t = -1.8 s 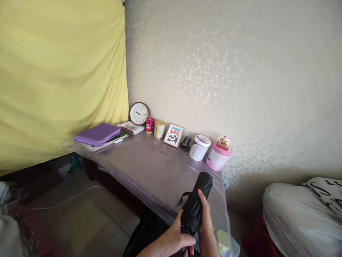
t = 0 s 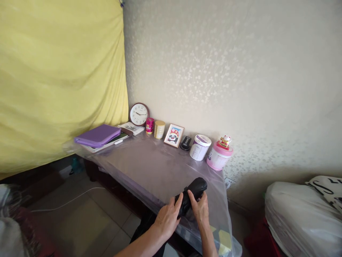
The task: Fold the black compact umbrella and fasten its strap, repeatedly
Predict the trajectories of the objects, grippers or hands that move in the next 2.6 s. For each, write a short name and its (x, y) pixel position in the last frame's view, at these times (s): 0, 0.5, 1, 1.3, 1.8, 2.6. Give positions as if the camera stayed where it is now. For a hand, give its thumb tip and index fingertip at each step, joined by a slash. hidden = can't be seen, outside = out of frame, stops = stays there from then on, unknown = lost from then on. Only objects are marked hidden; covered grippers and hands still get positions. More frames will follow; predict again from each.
left hand: (177, 218)/(182, 194) (183, 214)/(184, 190) (182, 215)/(188, 196) (182, 216)/(187, 197) (173, 223)/(179, 195) (168, 223)/(179, 196)

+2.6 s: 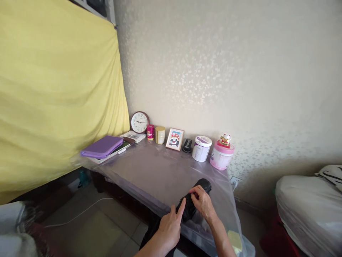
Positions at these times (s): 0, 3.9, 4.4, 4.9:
black compact umbrella: (191, 201) (200, 198) (204, 204) (203, 207)
left hand: (175, 228)/(184, 199) (193, 217)/(191, 203) (186, 223)/(190, 204) (187, 224)/(190, 202)
right hand: (194, 194)/(189, 193) (251, 237)/(250, 241) (236, 197)/(230, 194) (206, 186)/(197, 182)

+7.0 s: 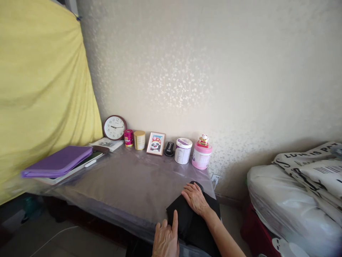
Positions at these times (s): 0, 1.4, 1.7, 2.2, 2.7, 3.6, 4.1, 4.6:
black compact umbrella: (189, 214) (188, 210) (187, 210) (187, 211) (187, 205) (189, 211) stops
left hand: (173, 243)/(176, 211) (175, 237)/(172, 210) (174, 239)/(172, 211) (176, 233)/(176, 215) (174, 236)/(179, 213) (172, 236)/(175, 209) stops

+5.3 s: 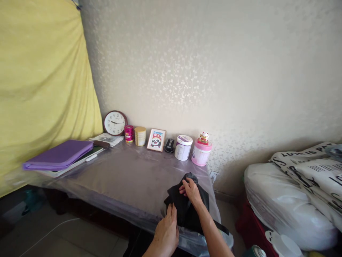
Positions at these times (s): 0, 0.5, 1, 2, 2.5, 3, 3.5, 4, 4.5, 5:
left hand: (173, 228)/(175, 204) (175, 232)/(184, 204) (169, 228)/(179, 201) (173, 223)/(175, 200) (174, 221)/(173, 198) (173, 223)/(174, 199) (173, 225)/(175, 202) (172, 229)/(179, 202) (170, 223)/(177, 199) (168, 223)/(175, 199)
right hand: (184, 180)/(183, 178) (182, 184)/(178, 187) (182, 197)/(176, 194) (213, 193)/(210, 195) (205, 192)/(204, 199) (197, 181)/(196, 183) (184, 177)/(185, 175) (183, 180)/(181, 178) (184, 191)/(180, 186) (186, 180)/(183, 177)

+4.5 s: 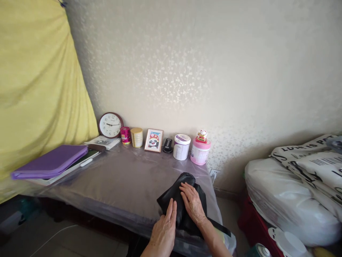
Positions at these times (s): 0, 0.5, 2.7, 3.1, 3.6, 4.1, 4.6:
left hand: (170, 228)/(176, 202) (166, 228)/(174, 202) (171, 232)/(170, 200) (171, 232)/(170, 200) (171, 234)/(170, 201) (170, 236)/(172, 207) (173, 236)/(182, 206)
right hand: (183, 193)/(179, 188) (185, 181)/(182, 178) (207, 197)/(203, 196) (202, 192)/(202, 191) (187, 180)/(186, 178) (177, 181)/(178, 179) (176, 185)/(173, 185)

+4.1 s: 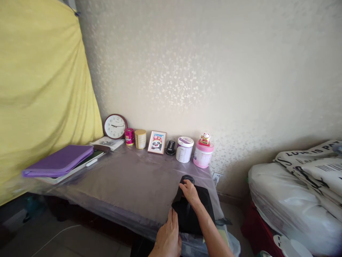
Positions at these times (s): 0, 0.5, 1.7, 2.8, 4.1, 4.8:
left hand: (174, 239)/(176, 209) (177, 239)/(186, 208) (172, 236)/(176, 206) (173, 236)/(176, 206) (170, 235)/(180, 206) (170, 243)/(177, 205)
right hand: (180, 184)/(181, 181) (180, 187)/(176, 187) (201, 181)/(199, 179) (191, 184)/(189, 182) (178, 196)/(173, 196) (181, 177)/(177, 179)

